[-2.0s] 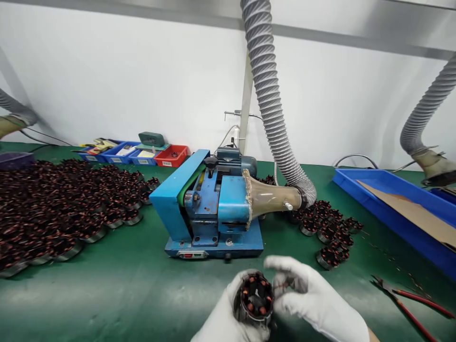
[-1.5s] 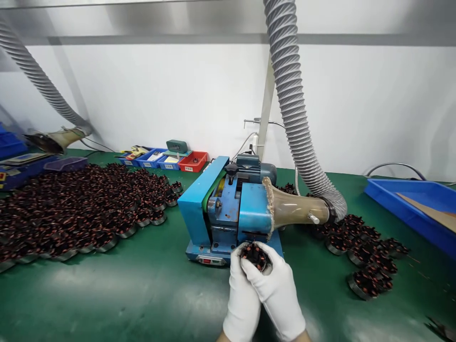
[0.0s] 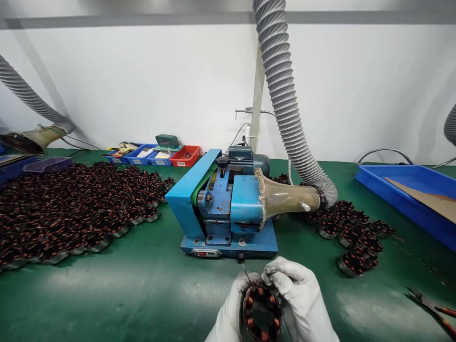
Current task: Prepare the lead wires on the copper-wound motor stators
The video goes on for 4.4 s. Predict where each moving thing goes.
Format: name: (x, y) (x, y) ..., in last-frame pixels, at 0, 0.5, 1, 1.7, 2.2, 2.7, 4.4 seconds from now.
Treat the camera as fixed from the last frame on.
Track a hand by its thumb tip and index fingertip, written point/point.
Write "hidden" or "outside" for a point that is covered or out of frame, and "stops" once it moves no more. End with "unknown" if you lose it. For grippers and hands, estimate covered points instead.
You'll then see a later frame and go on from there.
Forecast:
copper-wound motor stator: (261, 312) (252, 266) (250, 245) (251, 300) (248, 310) (244, 304) (249, 275)
left hand: (271, 305)/(265, 280) (249, 263)/(247, 251) (250, 247)/(249, 234) (254, 273)/(261, 286) (262, 336)/(245, 276) (255, 338)/(244, 276) (261, 286)/(248, 254)
right hand: (268, 275)/(268, 276) (239, 276)/(245, 249) (238, 247)/(241, 235) (267, 294)/(272, 298) (258, 296)/(266, 304) (262, 290)/(274, 306) (248, 271)/(254, 246)

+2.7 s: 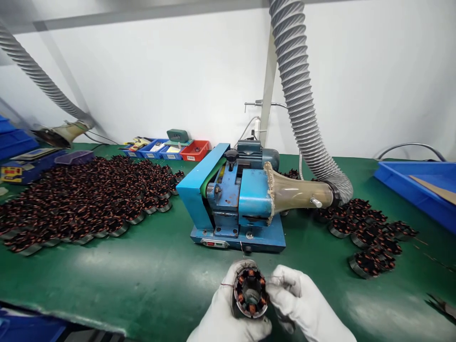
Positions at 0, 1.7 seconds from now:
copper-wound motor stator: (250, 292) (256, 266)
left hand: (261, 324)/(251, 266) (268, 277)/(255, 245)
right hand: (269, 280)/(280, 296) (255, 262)/(261, 239)

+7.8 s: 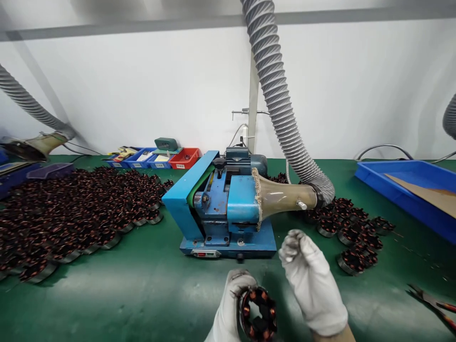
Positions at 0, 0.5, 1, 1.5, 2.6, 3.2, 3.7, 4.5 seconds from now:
copper-wound motor stator: (257, 314) (238, 238) (230, 251) (221, 297) hidden (221, 255) (221, 227) (224, 253)
left hand: (269, 331)/(257, 286) (244, 249)/(242, 235) unknown
right hand: (295, 240)/(289, 237) (235, 245)/(240, 233) (240, 268)/(244, 249) (269, 279)/(263, 278) (285, 253)/(277, 248) (260, 256)/(259, 239) (237, 240)/(240, 233) (252, 254)/(254, 241)

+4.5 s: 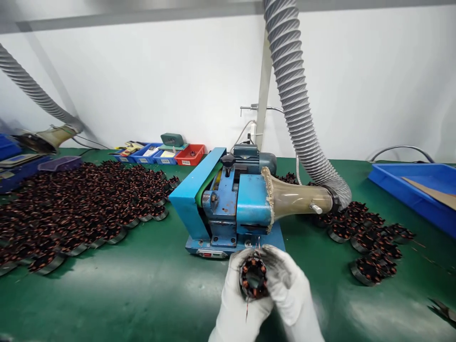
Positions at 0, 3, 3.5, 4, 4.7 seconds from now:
copper-wound motor stator: (254, 277) (85, 256) stops
left hand: (266, 287)/(250, 253) (168, 269)/(153, 261) unknown

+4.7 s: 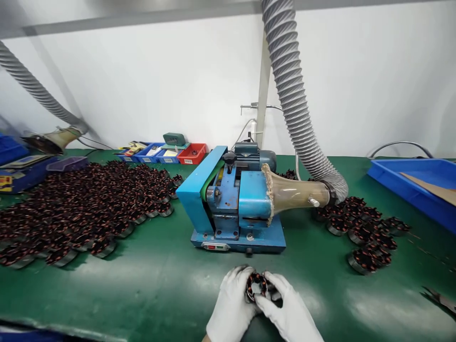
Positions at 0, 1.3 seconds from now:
copper-wound motor stator: (257, 288) (257, 241)
left hand: (254, 302)/(255, 272) (255, 241)/(251, 231)
right hand: (259, 294)/(258, 277) (247, 236)/(254, 234)

